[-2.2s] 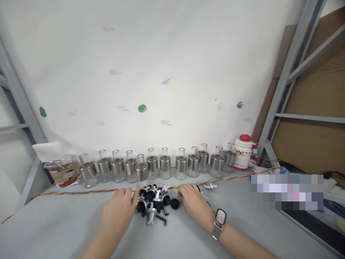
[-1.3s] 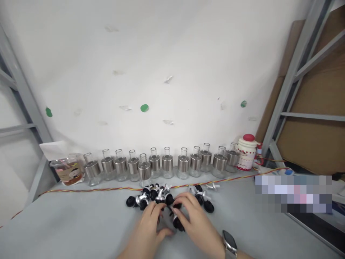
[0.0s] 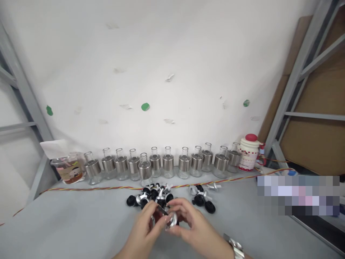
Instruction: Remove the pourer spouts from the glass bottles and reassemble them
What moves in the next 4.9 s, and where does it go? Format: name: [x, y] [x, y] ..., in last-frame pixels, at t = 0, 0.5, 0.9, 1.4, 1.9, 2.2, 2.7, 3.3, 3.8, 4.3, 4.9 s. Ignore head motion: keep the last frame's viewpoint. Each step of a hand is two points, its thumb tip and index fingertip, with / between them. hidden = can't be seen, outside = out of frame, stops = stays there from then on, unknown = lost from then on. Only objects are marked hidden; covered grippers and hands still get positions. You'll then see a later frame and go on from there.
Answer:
silver pourer spout: [171, 219] [172, 215] [174, 219] [183, 195] hidden hidden hidden hidden hidden hidden hidden
silver pourer spout: hidden hidden hidden hidden [155, 210] [174, 223] [175, 219] [171, 214] [166, 208] [167, 211] [171, 218]
black rubber stopper: hidden hidden hidden hidden hidden [180, 224] [179, 218] [176, 215] [185, 196] [186, 196] [188, 196]
left hand: [166, 215]/[165, 218] [165, 210]/[159, 219] [169, 215]/[161, 224] [160, 201]/[155, 214] [152, 198]/[151, 186] [171, 229]/[171, 218] [168, 225]/[169, 228] [168, 211]/[166, 230] [165, 213]/[163, 221] [172, 219]/[170, 226] [168, 221]/[165, 214]
right hand: [172, 228]/[170, 207] [174, 210]/[167, 204] [173, 227]/[171, 219] [179, 201]/[179, 201] [179, 197]/[175, 189] [173, 206]/[167, 205] [174, 202]/[177, 225] [177, 207]/[178, 220] [185, 187]/[184, 205] [185, 218]/[169, 196] [171, 238]/[172, 223]

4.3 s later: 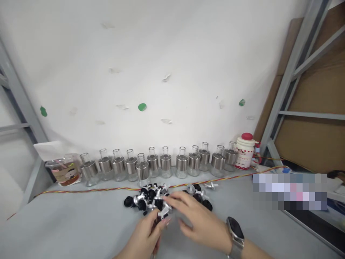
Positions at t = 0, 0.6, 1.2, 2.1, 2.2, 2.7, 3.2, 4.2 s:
silver pourer spout: [164, 212] [168, 219] [172, 224] hidden hidden hidden hidden hidden
silver pourer spout with black lever: hidden hidden [153, 211] [153, 211] [153, 211] [152, 207] [169, 210] [168, 215]
left hand: [169, 219]/[167, 226] [165, 222]/[162, 215] [164, 223]/[163, 231] [144, 199]/[148, 199] [148, 201]/[149, 201] [152, 209]/[154, 208] [161, 219]/[162, 211] [168, 229]/[164, 221]
right hand: [181, 218]/[166, 196] [168, 238]/[169, 223] [170, 232]/[171, 238] [186, 196]/[179, 187] [182, 199]/[175, 189] [174, 208]/[168, 203] [177, 201]/[172, 199] unknown

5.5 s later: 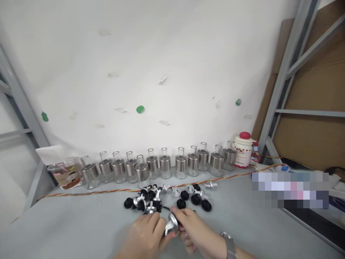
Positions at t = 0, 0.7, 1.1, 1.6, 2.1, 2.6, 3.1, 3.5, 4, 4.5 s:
silver pourer spout with black lever: [172, 224] [173, 227] [176, 227] [175, 228] [179, 234] [179, 233] [181, 243] [181, 248] [179, 231] [178, 230]
left hand: [172, 231]/[162, 231] [162, 230]/[168, 220] [164, 239]/[171, 232] [166, 235]/[166, 241] [172, 243]/[167, 249] [175, 247]/[171, 249] [177, 255]/outside unknown
right hand: [169, 203]/[177, 222] [171, 216]/[185, 232] [172, 215]/[186, 228] [171, 212]/[180, 228] [176, 226]/[186, 228] [173, 220]/[183, 229] [172, 233]/[188, 236] [173, 237]/[187, 239] [174, 217]/[180, 225] [173, 214]/[180, 223]

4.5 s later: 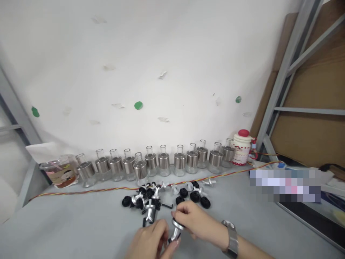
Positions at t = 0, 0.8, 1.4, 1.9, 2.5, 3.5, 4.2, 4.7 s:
silver pourer spout with black lever: [177, 228] [183, 193] [172, 217] [171, 212] [170, 219] [170, 217] [175, 198] [169, 218]
left hand: [173, 240]/[167, 245] [158, 204]/[162, 191] [164, 224]/[166, 228] [168, 218]/[166, 219] [169, 225]/[162, 207] [163, 220]/[162, 207] [154, 202]/[156, 191] [166, 225]/[167, 224]
right hand: [173, 213]/[180, 221] [184, 183]/[186, 193] [170, 200]/[176, 213] [171, 196]/[175, 210] [172, 207]/[179, 231] [174, 209]/[179, 229] [179, 191]/[182, 207] [168, 202]/[175, 224]

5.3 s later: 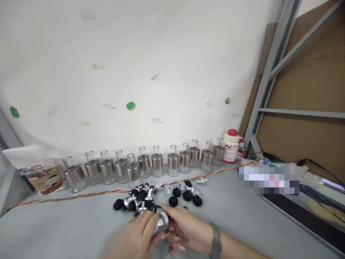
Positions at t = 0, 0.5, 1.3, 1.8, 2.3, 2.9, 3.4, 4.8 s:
silver pourer spout with black lever: [162, 222] [161, 221] [162, 221] [160, 217] [156, 218] [151, 209] [151, 228] hidden
left hand: [161, 230]/[162, 221] [153, 224]/[156, 227] [156, 226]/[159, 220] [156, 209]/[155, 229] [152, 213]/[154, 229] [152, 218]/[146, 215] [141, 202]/[142, 192] unknown
right hand: [162, 200]/[169, 228] [159, 203]/[161, 227] [160, 201]/[160, 230] [163, 204]/[164, 220] [161, 214]/[162, 224] [176, 194]/[184, 200] [172, 194]/[178, 201] [167, 212]/[158, 206]

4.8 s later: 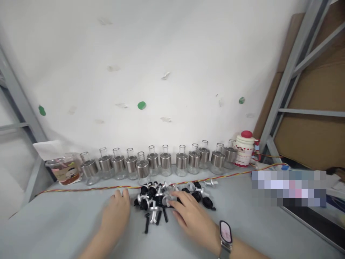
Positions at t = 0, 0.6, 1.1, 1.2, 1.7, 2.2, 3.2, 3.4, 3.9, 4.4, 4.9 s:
black round cap: hidden [131, 198] [131, 192] [131, 191] [131, 186] [128, 200] stops
silver pourer spout with black lever: [154, 212] [154, 212] [154, 212] [154, 212] [154, 212] [168, 205] [164, 215] [167, 219] [167, 211] [166, 212] [161, 207]
right hand: [176, 211]/[167, 204] [178, 205]/[171, 204] [177, 210]/[171, 207] [176, 211]/[172, 208] [177, 213]/[168, 204] [171, 215]/[172, 197] [173, 213]/[171, 209] [175, 215]/[169, 205] [173, 212]/[175, 213] [178, 196]/[182, 208] [187, 187]/[179, 182]

